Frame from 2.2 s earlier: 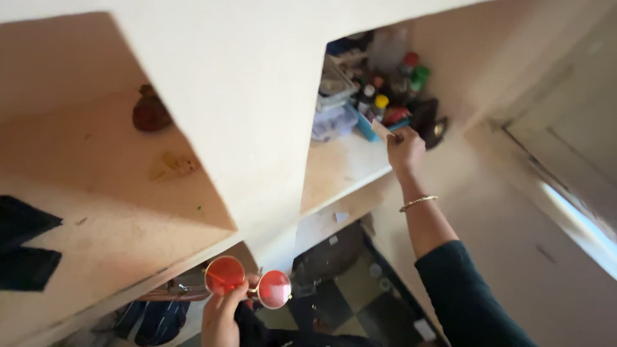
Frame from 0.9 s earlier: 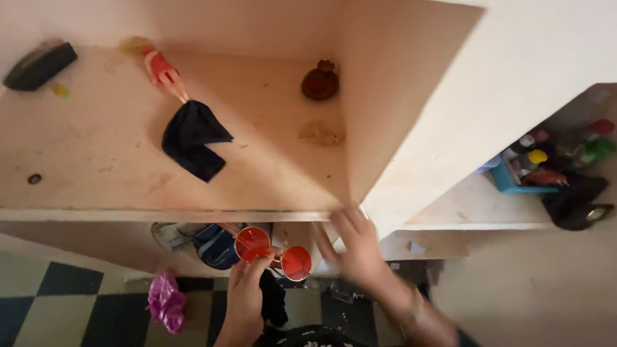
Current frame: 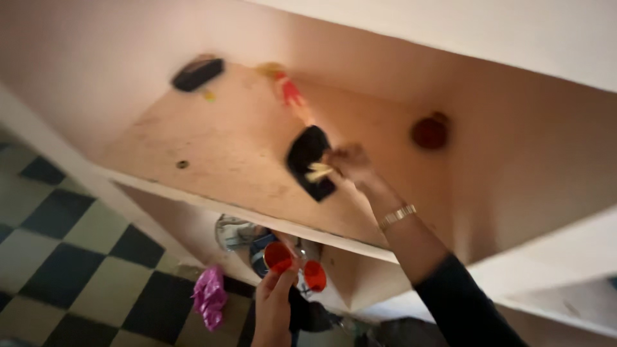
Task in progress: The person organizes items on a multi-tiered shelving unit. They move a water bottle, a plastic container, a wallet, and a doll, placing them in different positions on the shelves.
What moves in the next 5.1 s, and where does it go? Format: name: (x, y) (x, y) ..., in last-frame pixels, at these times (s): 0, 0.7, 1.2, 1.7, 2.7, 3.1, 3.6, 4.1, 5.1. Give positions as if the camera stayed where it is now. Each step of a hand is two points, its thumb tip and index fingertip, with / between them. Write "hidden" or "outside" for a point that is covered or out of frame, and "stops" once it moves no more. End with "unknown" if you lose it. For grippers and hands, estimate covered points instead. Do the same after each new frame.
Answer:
red round sunglasses: (296, 267) (258, 275) (439, 325) outside (431, 343) (418, 346) outside (342, 284) (281, 276)
doll in red dress: (290, 93) (299, 125) (464, 338) outside outside outside outside hidden hidden
blonde doll hair piece: (319, 172) (334, 195) outside outside (546, 272) hidden hidden hidden hidden
brown dish with red and yellow powder cups: (430, 132) (430, 132) (430, 132) (430, 132) (430, 132) (430, 132) (430, 132) (430, 132) (408, 141)
long black cloth: (307, 313) (267, 312) hidden hidden hidden hidden hidden (363, 331) (288, 311)
left hand: (292, 270)/(300, 264) (261, 270)/(265, 274) outside/(478, 342) outside (445, 340)/(441, 338) (432, 341)/(426, 338) (385, 345)/(384, 338) (354, 280)/(357, 275) (291, 273)/(292, 270)
right hand: (328, 154)/(327, 161) (329, 184)/(334, 187) outside outside (578, 285)/(574, 270) (540, 214)/(549, 203) (539, 203)/(554, 193) outside/(422, 346) (397, 167)/(395, 167)

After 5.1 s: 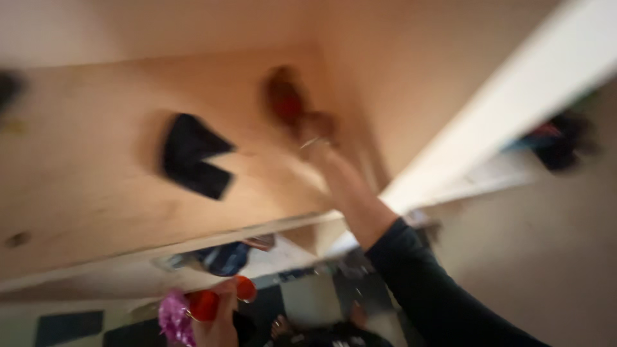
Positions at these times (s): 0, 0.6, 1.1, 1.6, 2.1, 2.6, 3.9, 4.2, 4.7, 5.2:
red round sunglasses: (222, 298) (335, 273) (330, 296) (324, 305) (294, 270) (181, 273) outside outside (266, 306) (426, 284)
brown dish with red and yellow powder cups: (285, 96) (460, 213) (477, 156) (474, 154) (481, 151) stops
long black cloth: (243, 328) (337, 311) (330, 330) (328, 340) (317, 296) (312, 268) (278, 157) stops
small yellow-green trinket: (14, 126) (14, 126) (14, 126) (14, 126) (14, 126) (14, 126) hidden (79, 203) hidden hidden
left hand: (230, 289)/(230, 285) (344, 267)/(346, 265) (338, 291)/(338, 287) (333, 298)/(334, 293) (302, 262)/(305, 257) (184, 262)/(186, 253) outside outside (231, 288)/(256, 287) (427, 265)/(429, 265)
right hand: (287, 128)/(286, 128) (491, 236)/(477, 232) (473, 158)/(460, 158) (475, 165)/(464, 164) (409, 271)/(398, 270) (311, 249)/(320, 255) (39, 134)/(39, 127) (72, 203)/(68, 205) (276, 259)/(263, 281) (446, 261)/(419, 258)

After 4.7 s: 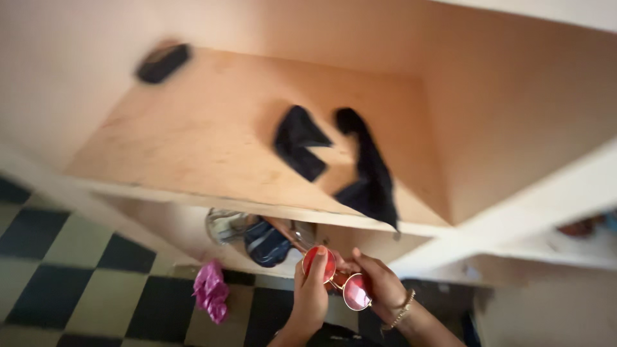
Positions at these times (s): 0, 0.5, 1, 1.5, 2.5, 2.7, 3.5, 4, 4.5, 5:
red round sunglasses: (337, 279) (493, 323) outside (615, 238) hidden hidden hidden hidden hidden hidden
small yellow-green trinket: hidden hidden hidden hidden (588, 136) outside hidden hidden hidden hidden
left hand: (320, 249)/(337, 259) (505, 298)/(503, 304) (601, 326)/(585, 323) (563, 292)/(554, 291) (388, 309)/(387, 309) (412, 315)/(411, 317) (461, 339)/(461, 344) (449, 343)/(449, 346) outside (363, 251)/(363, 249)
right hand: (356, 245)/(336, 261) (518, 314)/(486, 302) outside outside/(611, 266) (585, 113)/(579, 109) outside outside outside (599, 162)/(604, 157) (463, 288)/(465, 274)

